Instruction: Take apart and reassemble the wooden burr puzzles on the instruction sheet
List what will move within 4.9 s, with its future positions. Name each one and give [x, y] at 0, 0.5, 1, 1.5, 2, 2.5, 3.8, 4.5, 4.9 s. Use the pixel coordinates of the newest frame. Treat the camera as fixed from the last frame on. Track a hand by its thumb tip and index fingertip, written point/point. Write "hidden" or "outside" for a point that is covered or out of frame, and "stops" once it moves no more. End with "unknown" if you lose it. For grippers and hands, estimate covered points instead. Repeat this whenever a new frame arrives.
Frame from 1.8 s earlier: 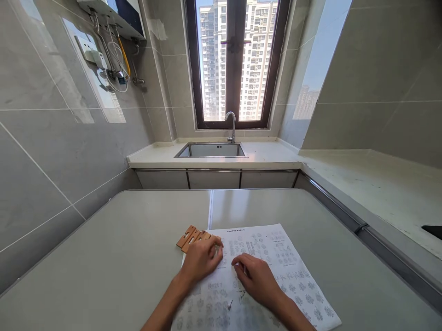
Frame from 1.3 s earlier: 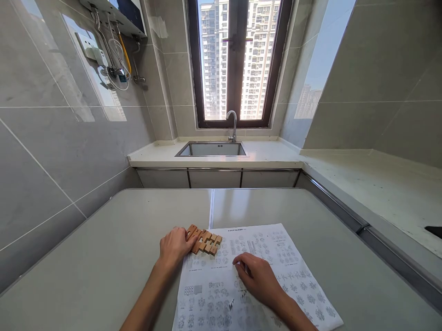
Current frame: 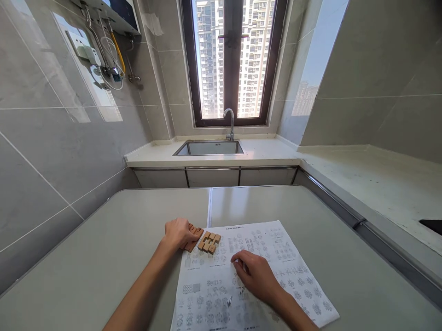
dark wooden burr puzzle: [193, 235] [195, 232] [237, 250] [246, 248] [252, 251] [254, 248] [251, 252] [247, 241] [236, 240]
left hand: [196, 237]/[187, 236] [200, 234]/[186, 235] [237, 254]/[227, 255] [241, 247]/[241, 245] [239, 236]/[240, 236] [234, 243]/[235, 232] [228, 249]/[233, 252] [237, 247]/[235, 252] [236, 249]/[236, 240]
right hand: [238, 261]/[233, 266] [235, 261]/[231, 265] [245, 246]/[232, 247] [246, 238]/[239, 243] [254, 231]/[243, 242] [256, 231]/[249, 235] [252, 233]/[245, 236] [258, 232]/[250, 239] [238, 251]/[240, 264]

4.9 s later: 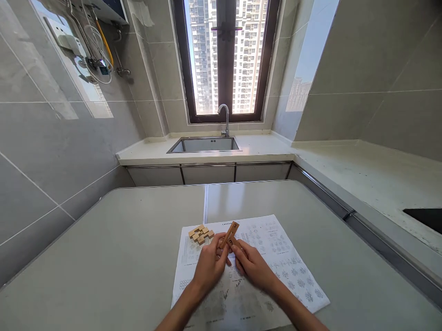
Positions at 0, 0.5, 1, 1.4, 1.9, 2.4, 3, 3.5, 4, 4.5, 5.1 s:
left hand: [231, 244]/[232, 235] [227, 246]/[232, 234] [224, 244]/[228, 232] [223, 243]/[223, 228] [223, 243]/[226, 226] [223, 246]/[228, 229] [230, 251]/[238, 235] [231, 253]/[236, 242] [231, 254]/[241, 239] [231, 254]/[236, 235] [219, 249]/[214, 247]

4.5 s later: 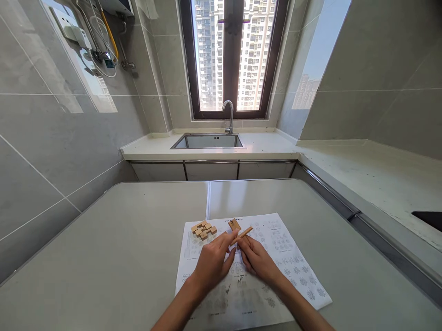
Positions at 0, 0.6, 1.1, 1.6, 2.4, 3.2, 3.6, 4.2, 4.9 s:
left hand: [233, 249]/[239, 231] [221, 244]/[216, 242] [212, 222]/[215, 225] [231, 236]/[237, 231] [232, 237]/[234, 231] [231, 235]/[225, 240] [232, 234]/[226, 241] [236, 238]/[237, 248] [234, 236]/[236, 246]

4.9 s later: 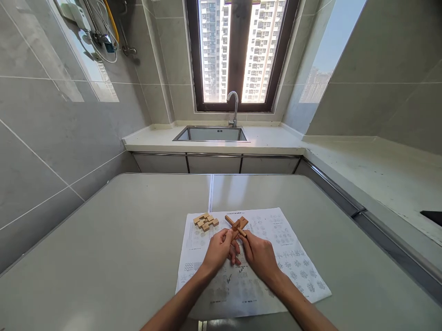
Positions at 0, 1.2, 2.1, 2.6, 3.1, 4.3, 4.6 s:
dark wooden burr puzzle: [237, 226] [274, 211] stops
light wooden burr puzzle: [206, 222] [206, 222] [212, 221] [239, 247] [240, 248] [236, 245] [236, 244]
left hand: [236, 228]/[237, 238] [233, 228]/[233, 236] [216, 224]/[210, 211] [238, 266]/[237, 226] [244, 273]/[239, 228] [227, 241]/[226, 221] [229, 239]/[224, 218]
right hand: [243, 236]/[241, 242] [276, 212]/[273, 219] [255, 219]/[256, 226] [241, 236]/[242, 229] [241, 237]/[243, 239] [243, 247]/[242, 245] [246, 238]/[242, 240]

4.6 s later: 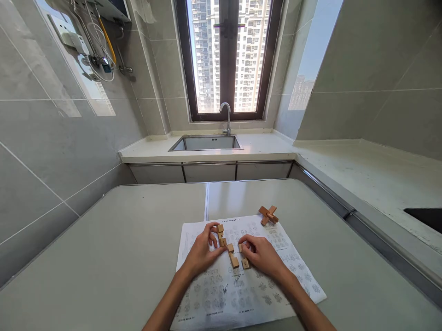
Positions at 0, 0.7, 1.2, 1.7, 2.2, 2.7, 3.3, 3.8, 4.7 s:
light wooden burr puzzle: [233, 253] [233, 246] [233, 244] [232, 246] [233, 253] [233, 254] [232, 247] [228, 243] [231, 246]
left hand: [226, 248]/[221, 227] [237, 257]/[231, 232] [240, 262]/[234, 234] [234, 247]/[234, 236] [232, 242]/[233, 245] [232, 241]/[232, 245] [239, 251]/[236, 239] [236, 248]/[230, 232] [242, 260]/[237, 241]
right hand: [243, 246]/[239, 249] [240, 242]/[239, 236] [240, 242]/[241, 237] [238, 242]/[239, 238] [238, 242]/[239, 248] [237, 244]/[238, 249] [238, 237]/[237, 245] [237, 240]/[235, 240] [237, 244]/[234, 242]

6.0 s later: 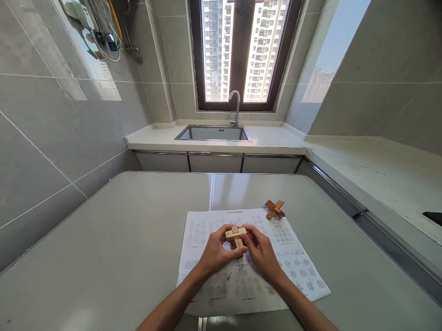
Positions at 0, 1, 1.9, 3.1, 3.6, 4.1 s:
light wooden burr puzzle: [235, 236] [230, 226] [233, 232] [236, 236] [244, 222] [263, 215]
left hand: [247, 250]/[241, 231] [238, 235]/[229, 216] [239, 245]/[235, 222] [245, 252]/[243, 227] [239, 237]/[233, 214] [233, 232]/[234, 230]
right hand: [243, 234]/[238, 232] [242, 235]/[239, 235] [243, 237]/[238, 231] [245, 232]/[241, 243] [252, 220]/[250, 236] [259, 215]/[258, 217]

